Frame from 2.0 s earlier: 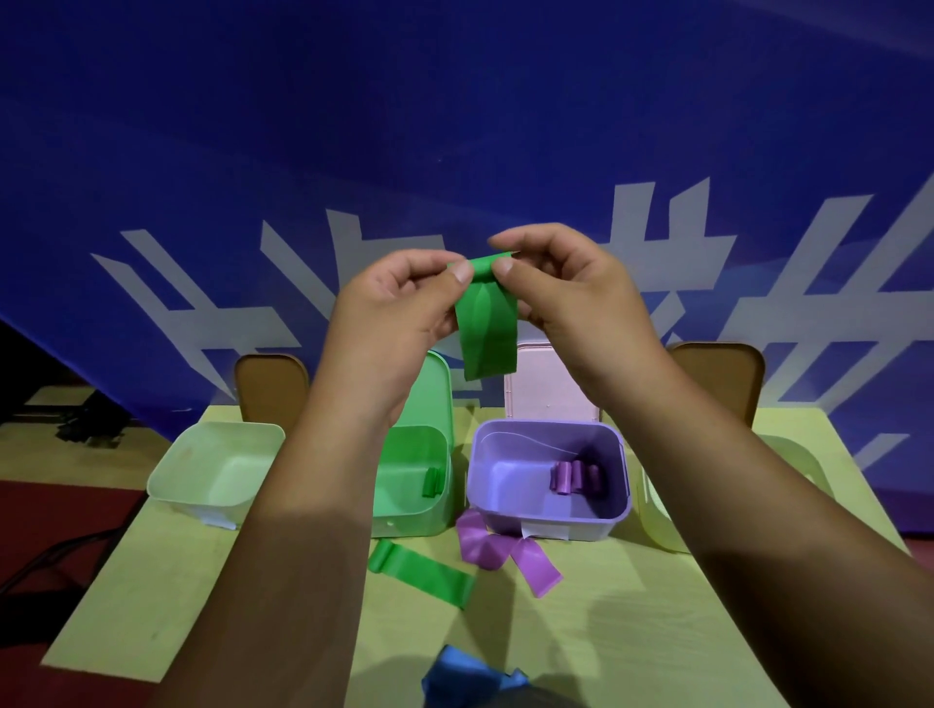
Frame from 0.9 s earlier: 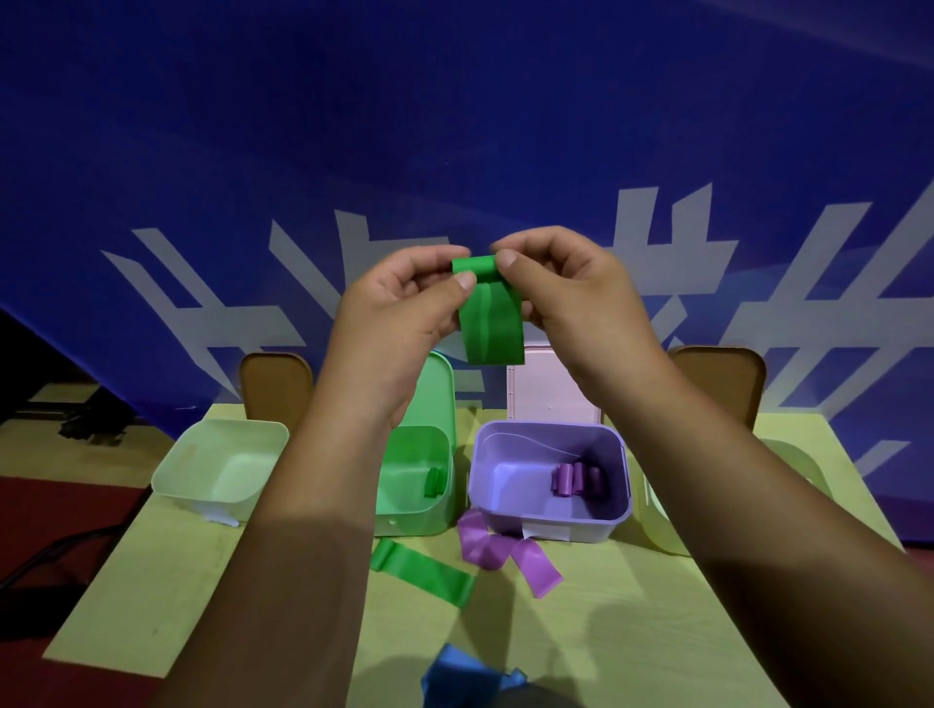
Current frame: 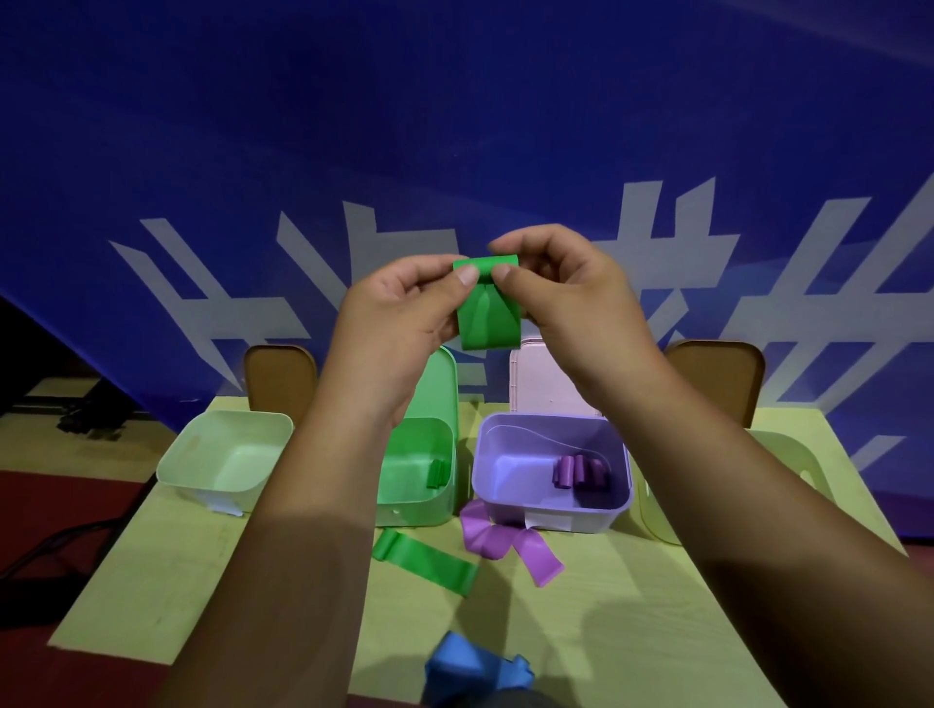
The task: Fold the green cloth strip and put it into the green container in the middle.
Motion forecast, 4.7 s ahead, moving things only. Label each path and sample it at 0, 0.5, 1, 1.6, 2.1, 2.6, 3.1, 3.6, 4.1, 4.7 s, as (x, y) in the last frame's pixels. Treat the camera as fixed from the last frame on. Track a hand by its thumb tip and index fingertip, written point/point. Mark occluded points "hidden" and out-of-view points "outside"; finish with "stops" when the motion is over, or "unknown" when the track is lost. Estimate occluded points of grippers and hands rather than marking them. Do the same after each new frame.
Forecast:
green cloth strip: (487, 302) (488, 301) (474, 295) (435, 299) (410, 303) (398, 338) (393, 390) (417, 465) (427, 473) (423, 473)
left hand: (465, 280)/(464, 269) (467, 287)/(467, 276) (459, 300)/(456, 269) (433, 314)/(424, 279) (412, 316)/(414, 307) (398, 350)/(394, 337) (397, 395)/(385, 389) (416, 461)/(407, 456) (414, 464)/(415, 463) (407, 451)/(411, 459)
right hand: (503, 272)/(498, 253) (492, 280)/(489, 263) (494, 277)/(488, 276) (452, 309)/(460, 293) (432, 310)/(431, 293) (414, 345)/(407, 340) (397, 407)/(404, 395) (446, 446)/(435, 446) (449, 443)/(439, 444) (456, 437)/(444, 437)

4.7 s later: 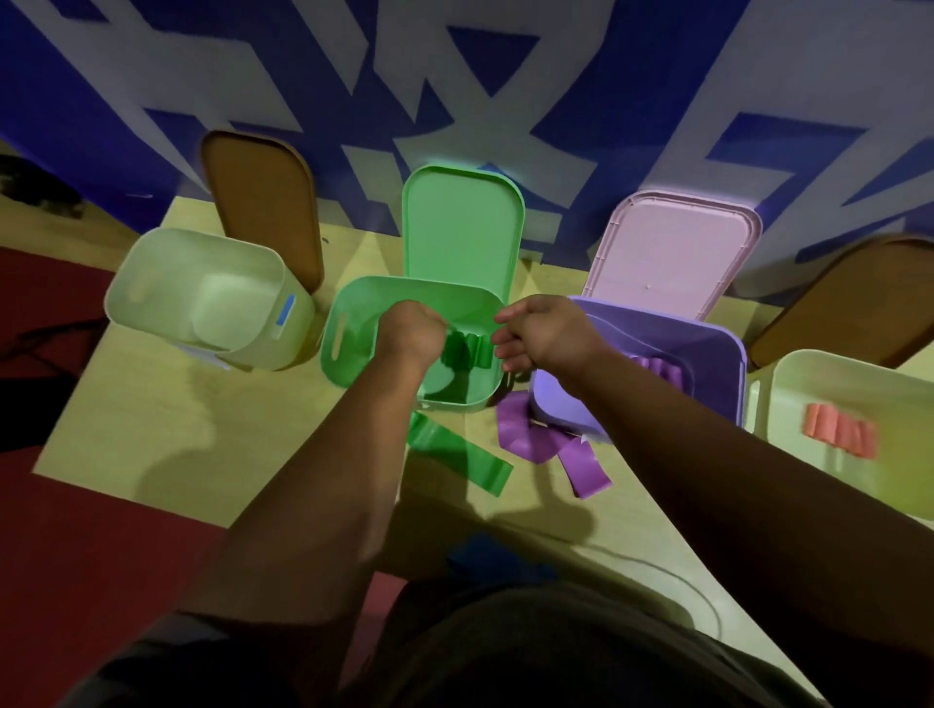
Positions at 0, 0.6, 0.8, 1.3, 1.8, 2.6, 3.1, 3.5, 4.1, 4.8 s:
green cloth strip: (458, 453) (458, 453) (458, 453) (448, 443) (500, 474) (843, 401) (916, 401) (895, 366) (779, 398) (869, 367)
left hand: (441, 326)/(445, 337) (465, 409)/(476, 419) (488, 471)/(495, 468) (479, 488)/(488, 477) (499, 467)/(499, 437) (797, 373)/(737, 396) outside/(637, 371) outside/(673, 327) (766, 338)/(553, 377) outside
right hand: (518, 330)/(502, 330) (523, 437)/(510, 455) (534, 473)/(528, 486) (554, 504)/(545, 486) (532, 481)/(517, 444) outside outside outside outside outside

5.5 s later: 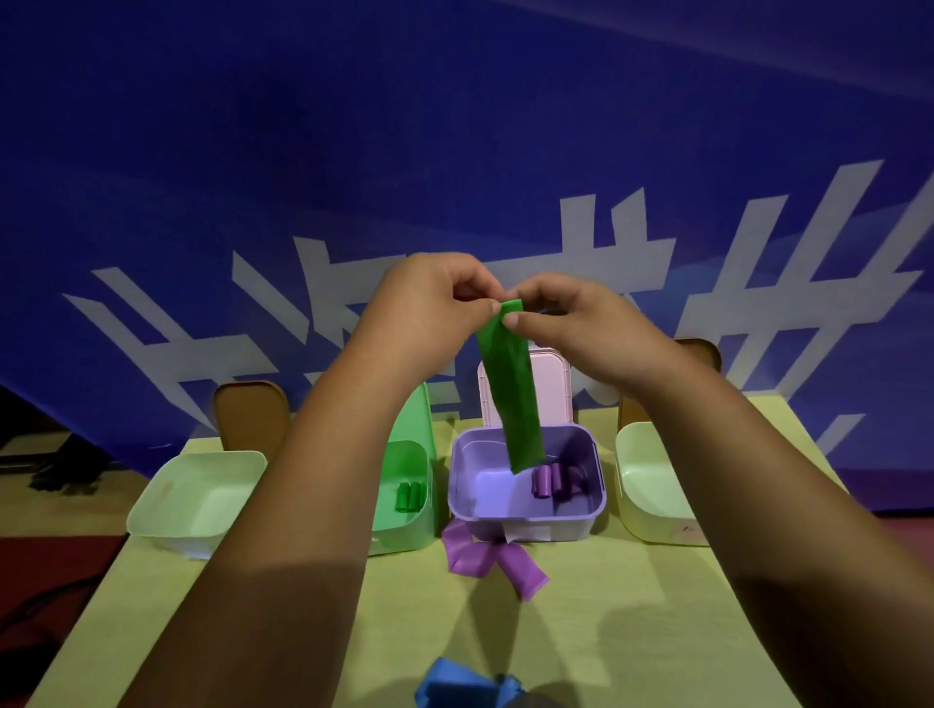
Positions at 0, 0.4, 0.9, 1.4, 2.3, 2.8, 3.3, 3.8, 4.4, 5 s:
green cloth strip: (511, 382) (490, 374) (509, 377) (518, 366) (512, 369) (509, 362) (496, 364) (486, 350) (495, 356) (495, 346)
left hand: (493, 302)/(503, 297) (465, 308)/(468, 301) (476, 289)/(481, 286) (485, 280)/(488, 284) (480, 297)/(479, 281) (483, 299)/(479, 274) (472, 298)/(465, 274) (461, 285)/(462, 273) stops
right hand: (510, 316)/(500, 306) (496, 316)/(487, 317) (514, 297)/(508, 302) (517, 296)/(514, 302) (510, 289)/(502, 295) (503, 285)/(500, 289) (486, 286)/(482, 271) (488, 282)/(485, 272) (485, 283)/(486, 271) (490, 276)/(487, 270)

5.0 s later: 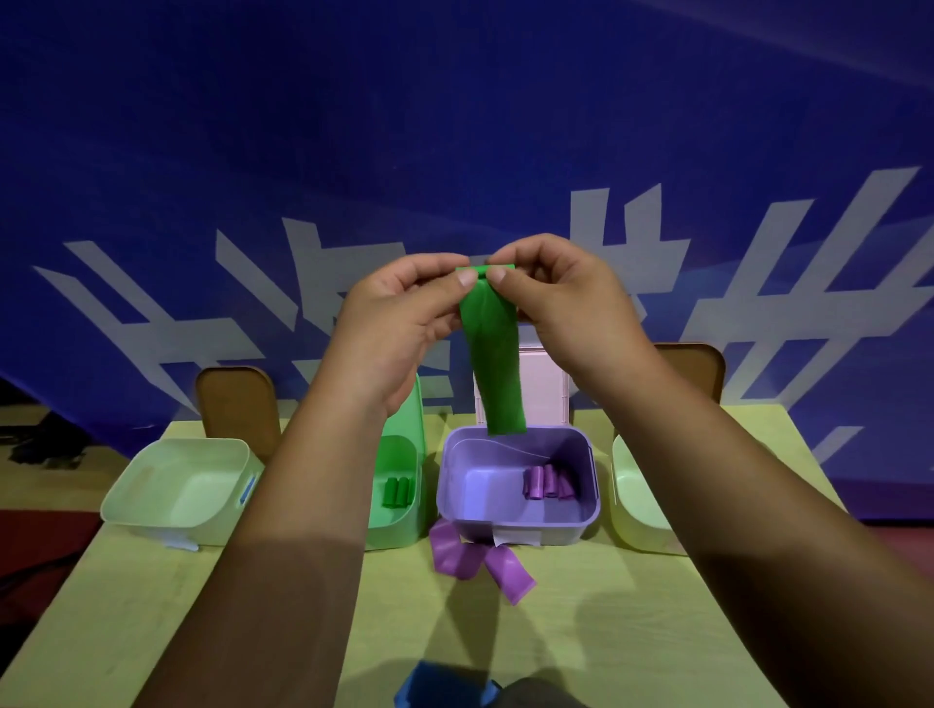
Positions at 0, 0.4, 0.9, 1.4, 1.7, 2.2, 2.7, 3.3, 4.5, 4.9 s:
green cloth strip: (495, 350) (480, 362) (502, 354) (495, 333) (496, 347) (501, 325) (494, 346) (503, 380) (432, 407) (386, 368)
left hand: (464, 283)/(465, 269) (471, 286)/(470, 268) (468, 284)/(468, 273) (463, 287)/(463, 266) (470, 280)/(471, 268) (470, 280)/(473, 266) (466, 280)/(469, 268) (468, 316)/(465, 293) (373, 329)/(391, 323) (369, 323)/(347, 282)
right hand: (494, 274)/(491, 268) (499, 274)/(497, 272) (500, 281)/(499, 268) (499, 268)/(495, 268) (503, 269)/(500, 256) (504, 267)/(501, 264) (508, 274)/(503, 270) (506, 305)/(502, 286) (431, 320)/(422, 321) (389, 286)/(386, 294)

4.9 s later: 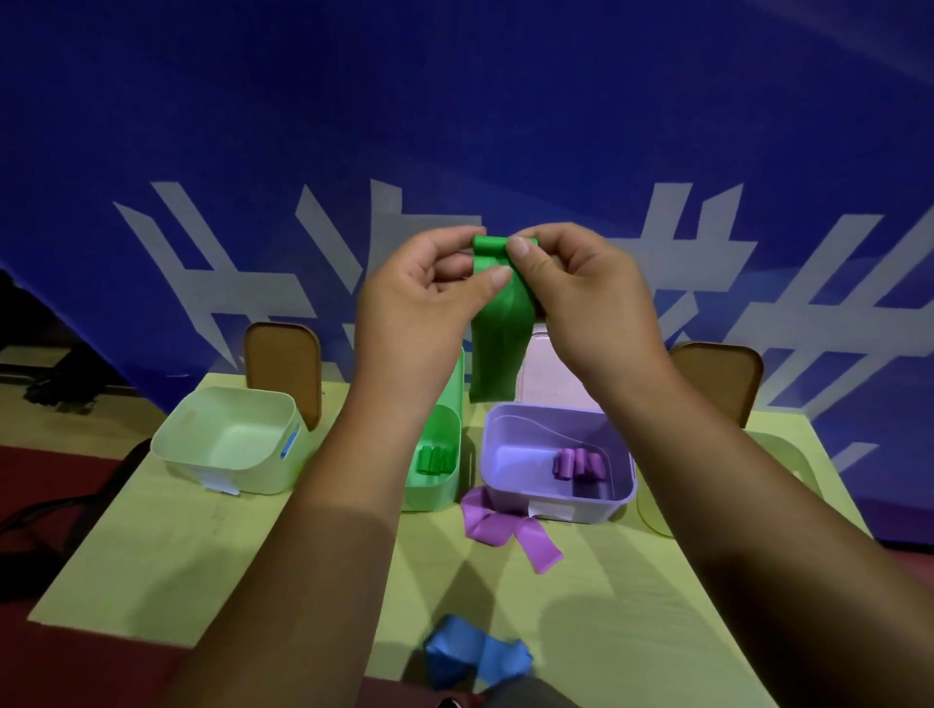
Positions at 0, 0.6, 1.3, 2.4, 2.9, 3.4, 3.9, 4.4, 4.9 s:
green cloth strip: (502, 321) (466, 302) (468, 293) (409, 298) (409, 312) (408, 327) (412, 338) (417, 339) (430, 349)
left hand: (496, 277)/(475, 237) (438, 248)/(441, 227) (464, 297)/(458, 285) (393, 292)/(384, 280) (389, 302)/(402, 262) (388, 308)/(402, 270) (391, 310)/(404, 273) (398, 307)/(414, 271) (419, 313)/(437, 279)
right hand: (519, 245)/(511, 252) (479, 226)/(477, 223) (483, 214)/(485, 205) (439, 228)/(439, 219) (429, 245)/(421, 223) (430, 256)/(422, 232) (427, 285)/(420, 263) (432, 292)/(430, 270) (445, 312)/(453, 299)

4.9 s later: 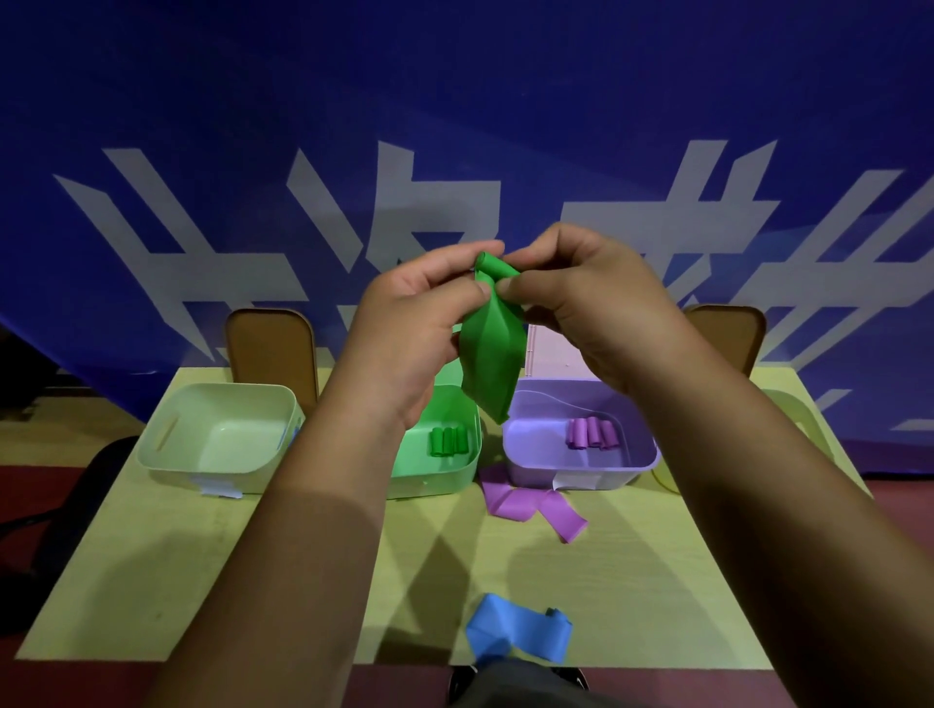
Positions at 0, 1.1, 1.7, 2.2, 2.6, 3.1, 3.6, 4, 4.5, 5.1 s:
green cloth strip: (493, 334) (518, 290) (545, 286) (584, 289) (606, 293) (618, 288) (621, 295) (626, 298) (627, 302) (627, 308)
left hand: (481, 294)/(500, 255) (503, 242)/(507, 211) (525, 241)/(527, 207) (574, 245)/(570, 228) (593, 262)/(591, 233) (608, 256)/(612, 228) (613, 259)/(617, 236) (615, 267)/(608, 245) (620, 268)/(602, 245) (614, 281)/(609, 249)
right hand: (508, 292)/(514, 276) (534, 235)/(530, 224) (562, 237)/(552, 226) (602, 250)/(597, 230) (634, 249)/(618, 239) (652, 240)/(637, 229) (655, 252)/(639, 247) (658, 259)/(648, 245) (659, 265)/(655, 245) (649, 253)/(635, 267)

